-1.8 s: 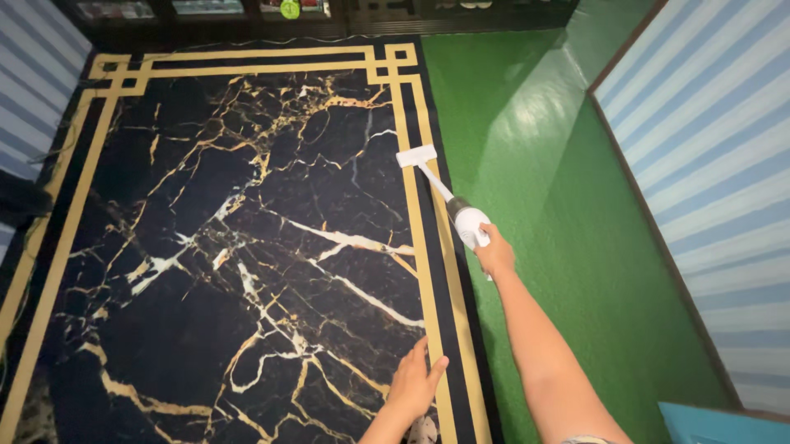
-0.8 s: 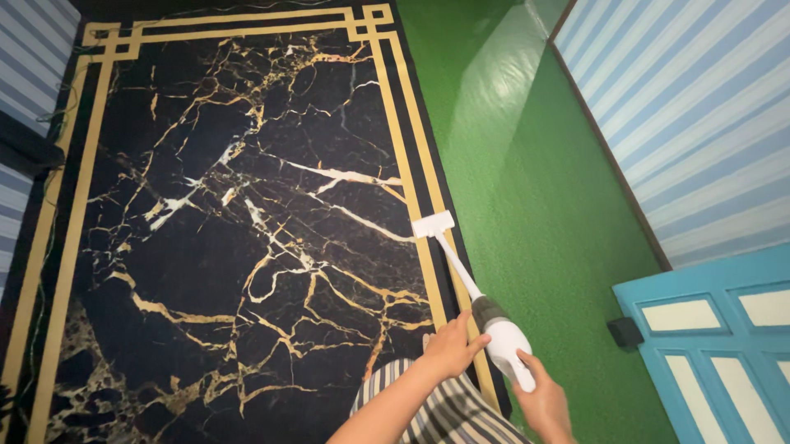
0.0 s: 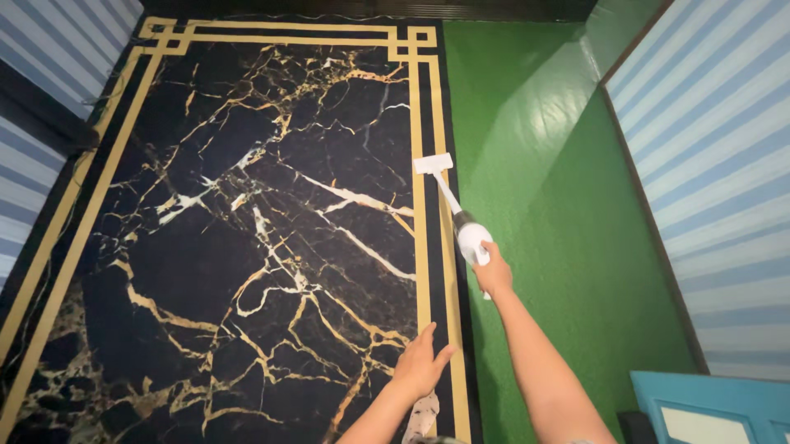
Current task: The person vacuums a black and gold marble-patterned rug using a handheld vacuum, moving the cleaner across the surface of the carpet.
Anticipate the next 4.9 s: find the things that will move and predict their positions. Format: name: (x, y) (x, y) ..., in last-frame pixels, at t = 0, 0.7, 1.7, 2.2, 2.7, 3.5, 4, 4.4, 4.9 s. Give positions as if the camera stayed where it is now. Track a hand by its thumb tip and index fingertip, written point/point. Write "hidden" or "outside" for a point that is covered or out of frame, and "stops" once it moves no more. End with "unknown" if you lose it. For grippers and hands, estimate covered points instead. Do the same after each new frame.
white handheld stick vacuum: (463, 221) (454, 414) (453, 269) outside (408, 349) (400, 335) outside (342, 337) (321, 258)
left hand: (452, 347)/(429, 323) outside/(429, 404) (445, 402)/(417, 372) outside/(397, 443) outside/(388, 434) (415, 442)/(400, 406) outside outside/(353, 407) (315, 411)/(302, 377)
right hand: (476, 264)/(484, 243) outside (473, 328)/(489, 290) outside (440, 421)/(454, 371) (434, 408)/(440, 351) outside (372, 406)/(385, 356) (347, 311)/(356, 271)

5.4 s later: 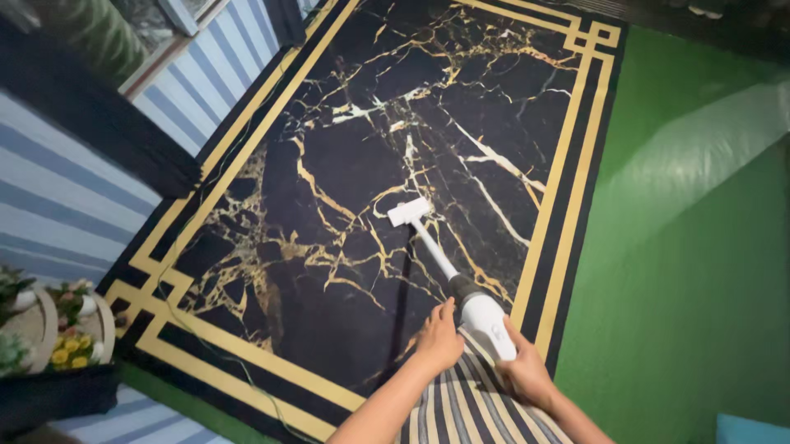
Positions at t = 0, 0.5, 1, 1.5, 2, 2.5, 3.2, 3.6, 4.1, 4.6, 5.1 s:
white handheld stick vacuum: (463, 289) (439, 252) (402, 150) (399, 247) (391, 265) (336, 139) (364, 209) (381, 263) (304, 173) (293, 175) (374, 267)
left hand: (457, 335)/(448, 298) (443, 322)/(437, 288) (407, 264)/(396, 235) (405, 299)/(395, 268) (392, 316)/(386, 285) (352, 253)/(339, 234) (388, 254)/(373, 228) (425, 317)/(425, 273) (344, 256)/(322, 224) (340, 253)/(315, 225) (416, 312)/(412, 263)
right hand: (501, 366)/(505, 319) (467, 320)/(474, 280) (419, 195)/(427, 167) (433, 312)/(440, 272) (434, 327)/(437, 288) (367, 176)/(368, 150) (408, 255)/(404, 222) (436, 325)/(425, 279) (346, 210)/(342, 181) (331, 213)/(327, 183) (449, 315)/(425, 276)

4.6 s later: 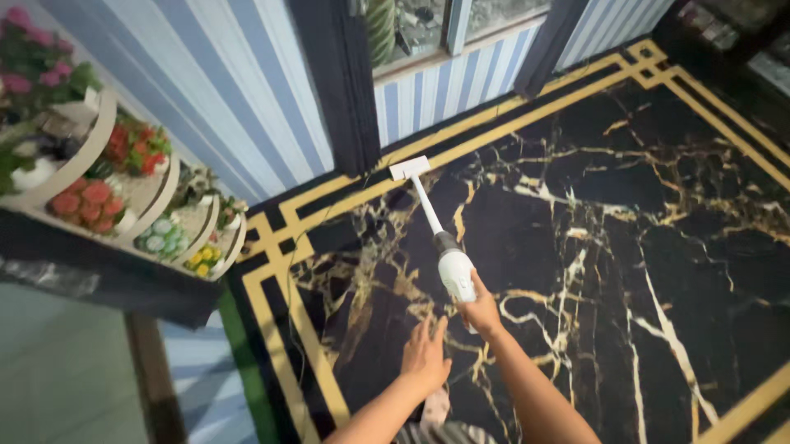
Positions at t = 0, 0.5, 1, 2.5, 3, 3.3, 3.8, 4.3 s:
white handheld stick vacuum: (446, 243) (474, 397) (433, 282) (370, 287) (370, 327) (427, 440) (332, 339) (369, 361)
left hand: (449, 362)/(442, 316) outside/(522, 435) (453, 380)/(456, 333) (402, 400)/(395, 350) (395, 403)/(378, 359) outside/(445, 435) (356, 433)/(351, 389) outside/(381, 405)
right hand: (461, 305)/(473, 269) outside (471, 354)/(474, 308) (405, 350)/(408, 306) (410, 392)/(411, 342) outside (355, 395)/(371, 350) (413, 436)/(412, 380)

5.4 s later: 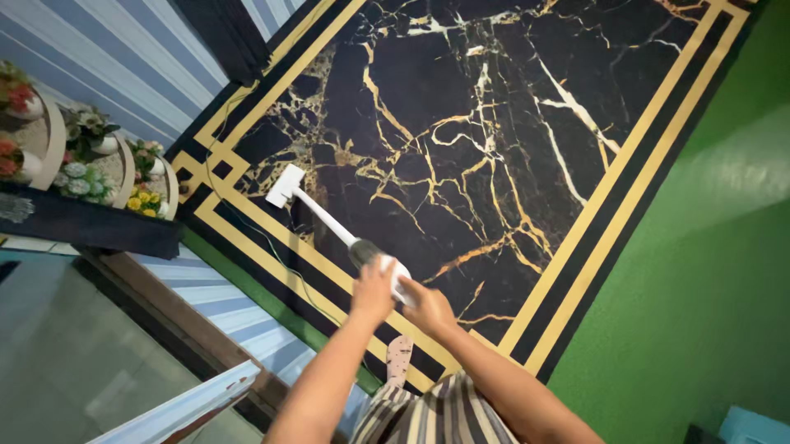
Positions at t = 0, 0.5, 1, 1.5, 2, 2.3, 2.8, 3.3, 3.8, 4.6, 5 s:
white handheld stick vacuum: (363, 253) (466, 294) (493, 307) (413, 221) (494, 275) (538, 333) (479, 241) (482, 243) (562, 367) (525, 218) (540, 316)
left hand: (395, 304)/(396, 262) (510, 357)/(515, 305) (528, 377)/(544, 333) (431, 300)/(430, 259) (514, 331)/(514, 290) (568, 407)/(568, 354) (630, 419)/(652, 356) (587, 406)/(593, 340) (594, 432)/(611, 387) (542, 330)/(540, 292) (577, 378)/(587, 337)
right hand: (407, 307)/(401, 276) (521, 363)/(522, 324) (552, 391)/(549, 350) (437, 271)/(443, 244) (537, 338)/(543, 307) (581, 418)/(592, 385) (495, 292)/(508, 269) (499, 306)/(511, 281) (592, 433)/(606, 406) (535, 269)/(551, 242) (598, 406)/(592, 353)

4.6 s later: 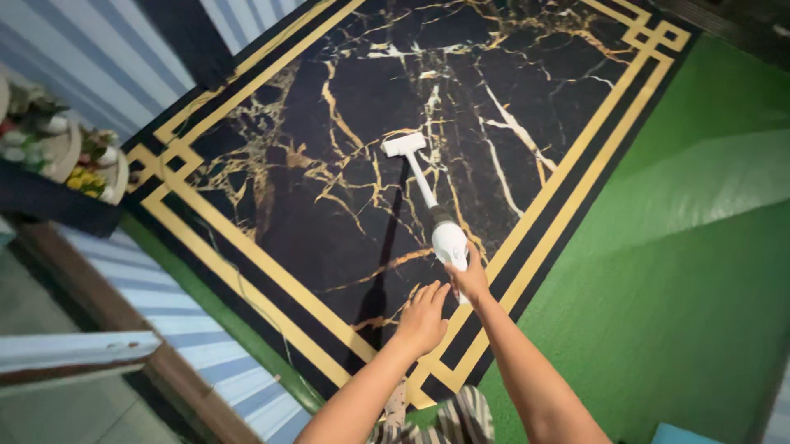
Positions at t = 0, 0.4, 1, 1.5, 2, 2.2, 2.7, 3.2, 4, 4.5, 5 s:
white handheld stick vacuum: (441, 218) (449, 312) (427, 335) (327, 251) (413, 352) (451, 381) (364, 317) (297, 290) (465, 435) (348, 380) (480, 427)
left hand: (443, 322)/(442, 285) (480, 373)/(490, 332) (469, 386)/(479, 356) (361, 284)/(365, 259) (468, 410)/(464, 371) outside/(513, 405) (420, 354)/(417, 322) (338, 329)/(340, 293) outside (406, 433)/(402, 388) outside/(551, 443)
right hand: (448, 267)/(465, 242) (496, 401)/(497, 349) (503, 423)/(488, 368) (368, 312)/(368, 270) (490, 429)/(476, 376) outside/(515, 401) (429, 373)/(419, 331) (348, 340)/(342, 301) outside (408, 443)/(404, 398) outside

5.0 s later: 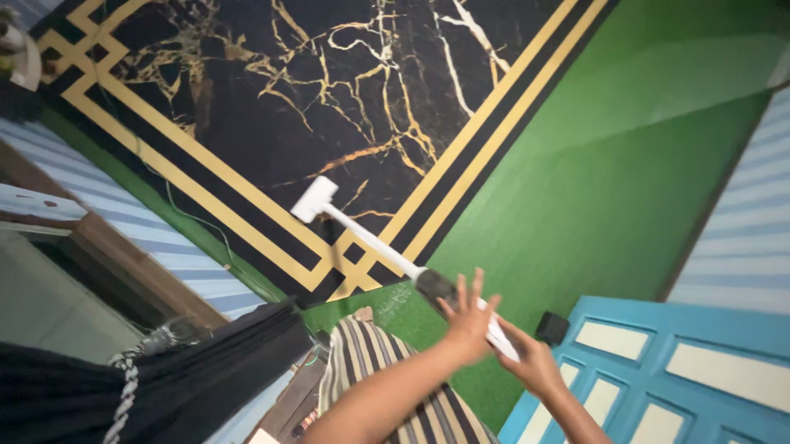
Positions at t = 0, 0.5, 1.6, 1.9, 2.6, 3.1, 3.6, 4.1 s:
white handheld stick vacuum: (436, 287) (463, 305) (482, 266) (504, 288) (516, 117) (488, 178) (591, 39) (559, 82)
left hand: (496, 346)/(497, 298) (503, 390)/(524, 346) (497, 335)/(516, 301) (502, 358)/(531, 332) (423, 207)/(435, 183) (463, 192)/(483, 160) (498, 120)/(511, 86) (520, 125)/(532, 90)
right hand: (500, 355)/(503, 317) (502, 395)/(515, 361) (494, 342)/(516, 318) (501, 368)/(525, 350) (506, 166)/(530, 164) (468, 228)/(489, 223) (583, 70)/(595, 72) (542, 135)/(563, 119)

